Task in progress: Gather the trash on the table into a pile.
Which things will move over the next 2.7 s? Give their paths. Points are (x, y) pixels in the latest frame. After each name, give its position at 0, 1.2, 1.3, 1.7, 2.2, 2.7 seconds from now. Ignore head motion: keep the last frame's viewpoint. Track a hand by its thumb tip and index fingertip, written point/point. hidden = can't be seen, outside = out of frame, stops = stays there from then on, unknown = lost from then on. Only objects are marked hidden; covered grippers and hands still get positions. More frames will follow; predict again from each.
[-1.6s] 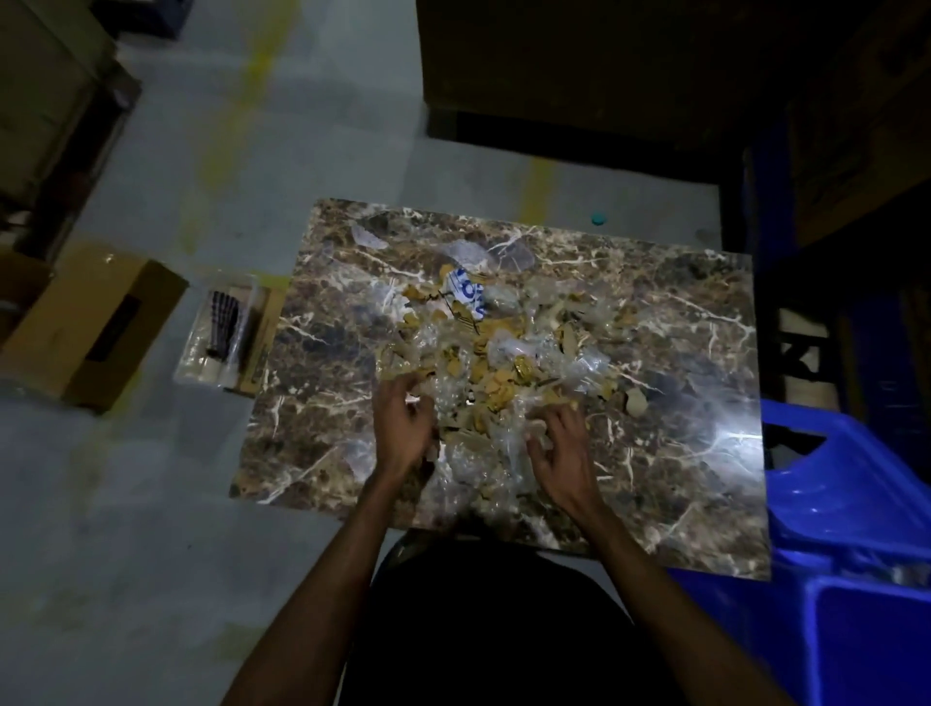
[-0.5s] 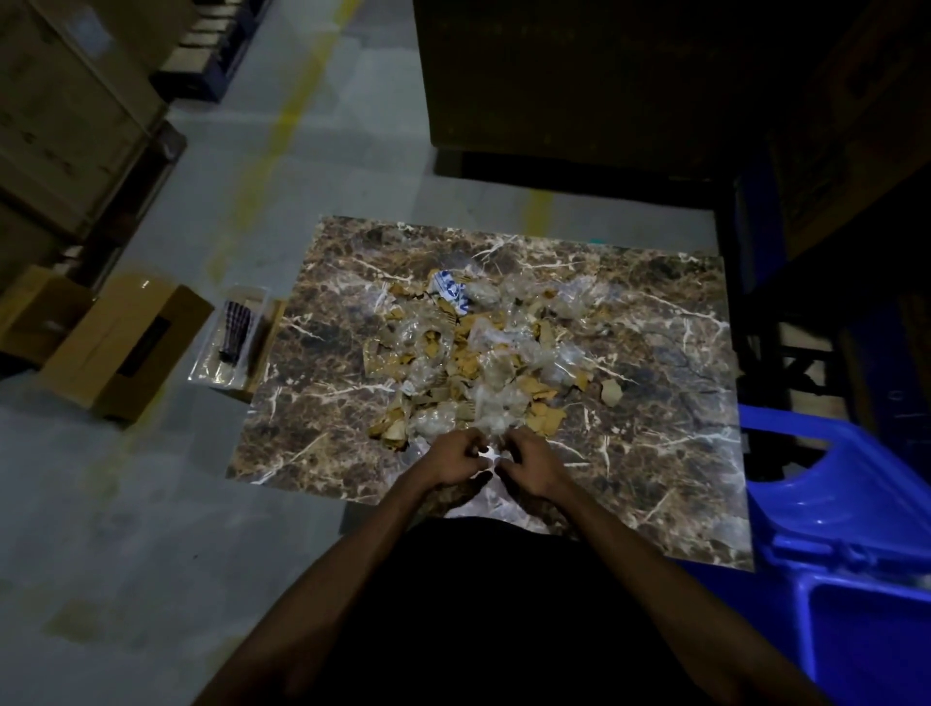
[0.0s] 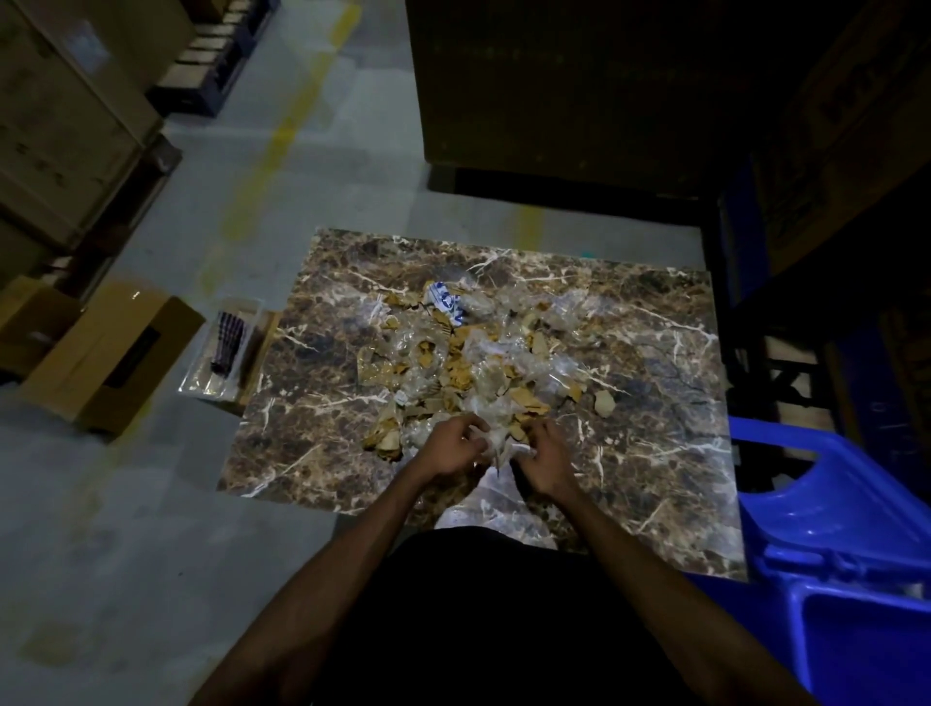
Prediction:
left hand: (483, 441)/(487, 433) (493, 391)/(497, 383) (493, 389)/(497, 382) (480, 387)/(486, 380) (429, 404)/(434, 398) (403, 467)/(374, 468)
right hand: (515, 453)/(524, 435) (544, 406)/(569, 384) (547, 404)/(571, 386) (547, 410)/(569, 400) (536, 434)/(546, 417) (512, 445)/(519, 431)

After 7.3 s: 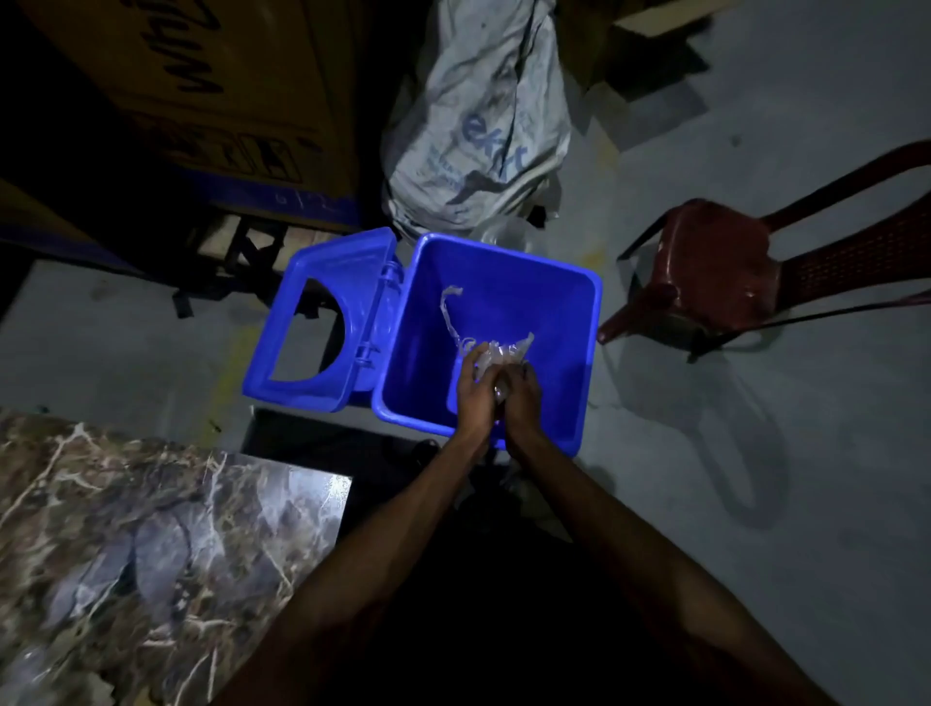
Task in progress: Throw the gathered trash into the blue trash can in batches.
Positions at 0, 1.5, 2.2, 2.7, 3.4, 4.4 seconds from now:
handful of crumpled plastic scraps: (499, 364) (476, 400) (476, 400) hidden hidden hidden
left hand: (495, 373)/(488, 354) (480, 371)/(478, 359) (467, 417)/(456, 411) (333, 633)/(323, 625) outside outside
right hand: (506, 370)/(500, 369) (549, 355)/(537, 347) (508, 404)/(494, 394) (340, 592)/(321, 589) (167, 690)/outside outside

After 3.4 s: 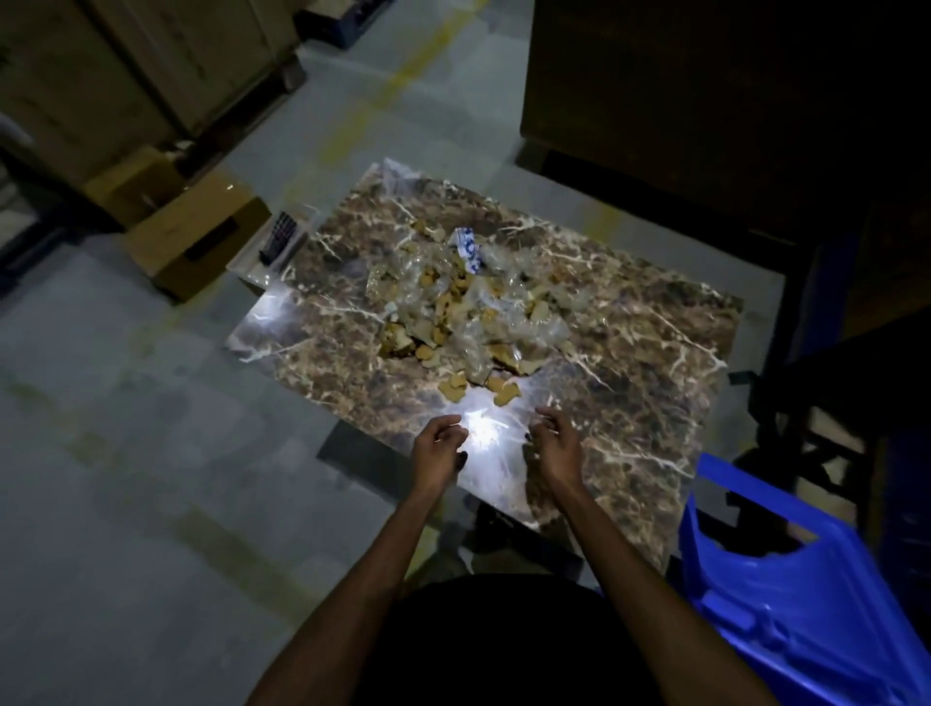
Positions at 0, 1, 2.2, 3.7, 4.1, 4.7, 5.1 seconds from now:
bunch of clear plastic wrap: hidden (501, 380) (503, 345) (581, 379) (651, 513) outside outside
left hand: (465, 436)/(465, 428) (466, 376)/(451, 359) (504, 321)/(480, 321) (549, 386)/(562, 378) unknown
right hand: (541, 429)/(535, 419) (521, 362)/(534, 347) (514, 317)/(513, 316) (561, 398)/(568, 385) unknown

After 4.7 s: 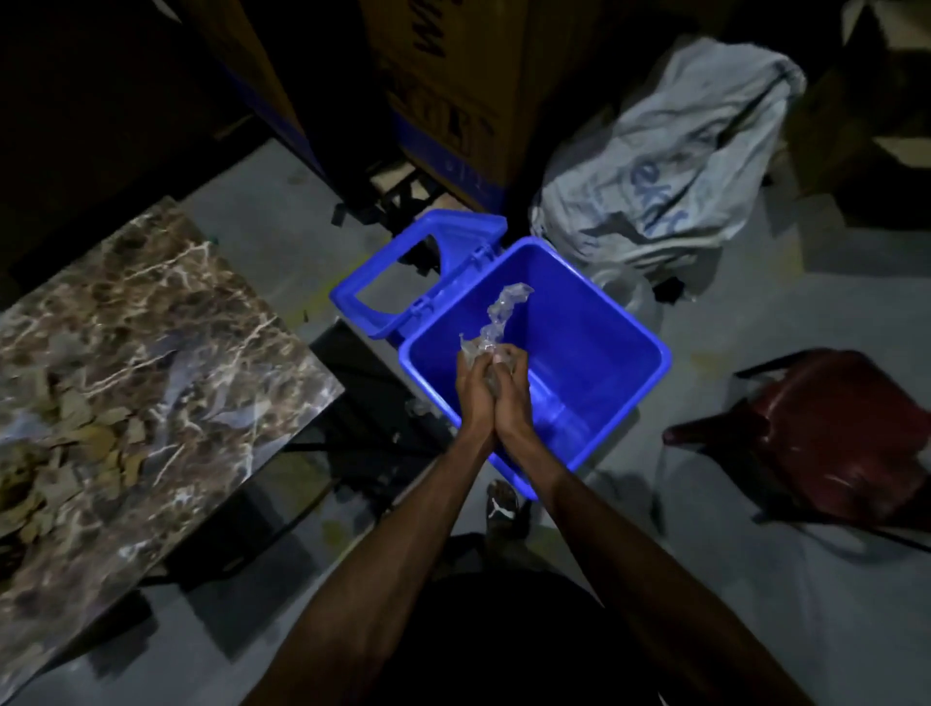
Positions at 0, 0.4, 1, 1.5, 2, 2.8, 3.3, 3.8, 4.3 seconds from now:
pile of cardboard and plastic scraps: (61, 459) (61, 459) (61, 459) (61, 459) (61, 459) (61, 459) (61, 459) (75, 462) (84, 460)
bunch of clear plastic wrap: (492, 342) (517, 376) (508, 413) (508, 413) (508, 413) hidden hidden hidden hidden
left hand: (497, 356)/(498, 357) (522, 358)/(513, 358) (495, 333)/(522, 361) (483, 376)/(490, 375) (376, 483)/(381, 476) (165, 588)/(172, 575) (106, 542)/(105, 539) (68, 522)/(75, 524) outside
right hand: (493, 359)/(493, 356) (537, 371)/(535, 367) (510, 383)/(519, 357) (506, 392)/(512, 371) (421, 486)/(420, 471) (195, 560)/(191, 553) (180, 472)/(178, 447) (98, 484)/(99, 452) (61, 471)/(95, 415)

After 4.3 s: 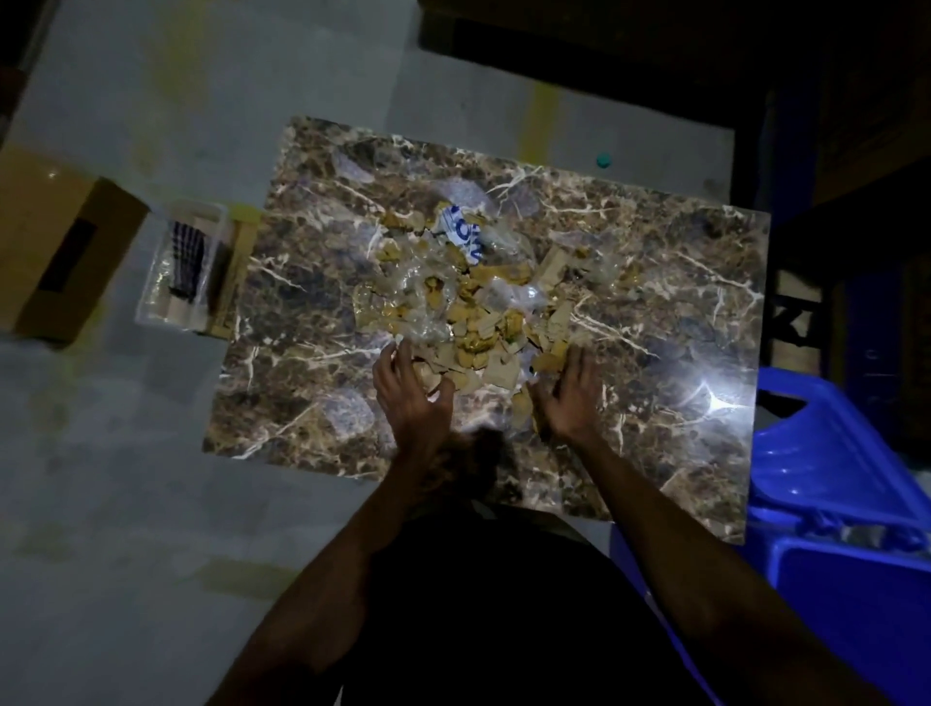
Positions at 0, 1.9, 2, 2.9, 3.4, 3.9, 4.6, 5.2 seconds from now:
pile of cardboard and plastic scraps: (468, 309) (460, 291) stops

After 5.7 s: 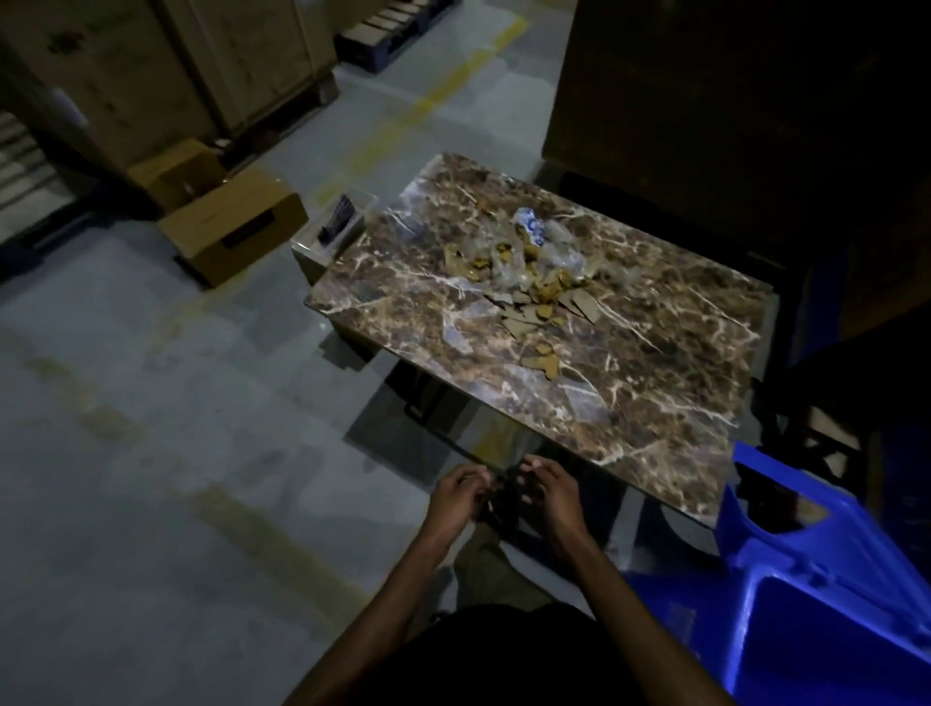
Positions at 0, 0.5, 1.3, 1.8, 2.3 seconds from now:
left hand: (484, 479)/(491, 480) (488, 373)/(494, 372) (504, 281)/(493, 270) (535, 285)/(532, 293) (551, 269)/(548, 270)
right hand: (535, 468)/(523, 466) (547, 367)/(547, 372) (560, 272)/(578, 268) (548, 277)/(549, 279) (580, 278)/(567, 263)

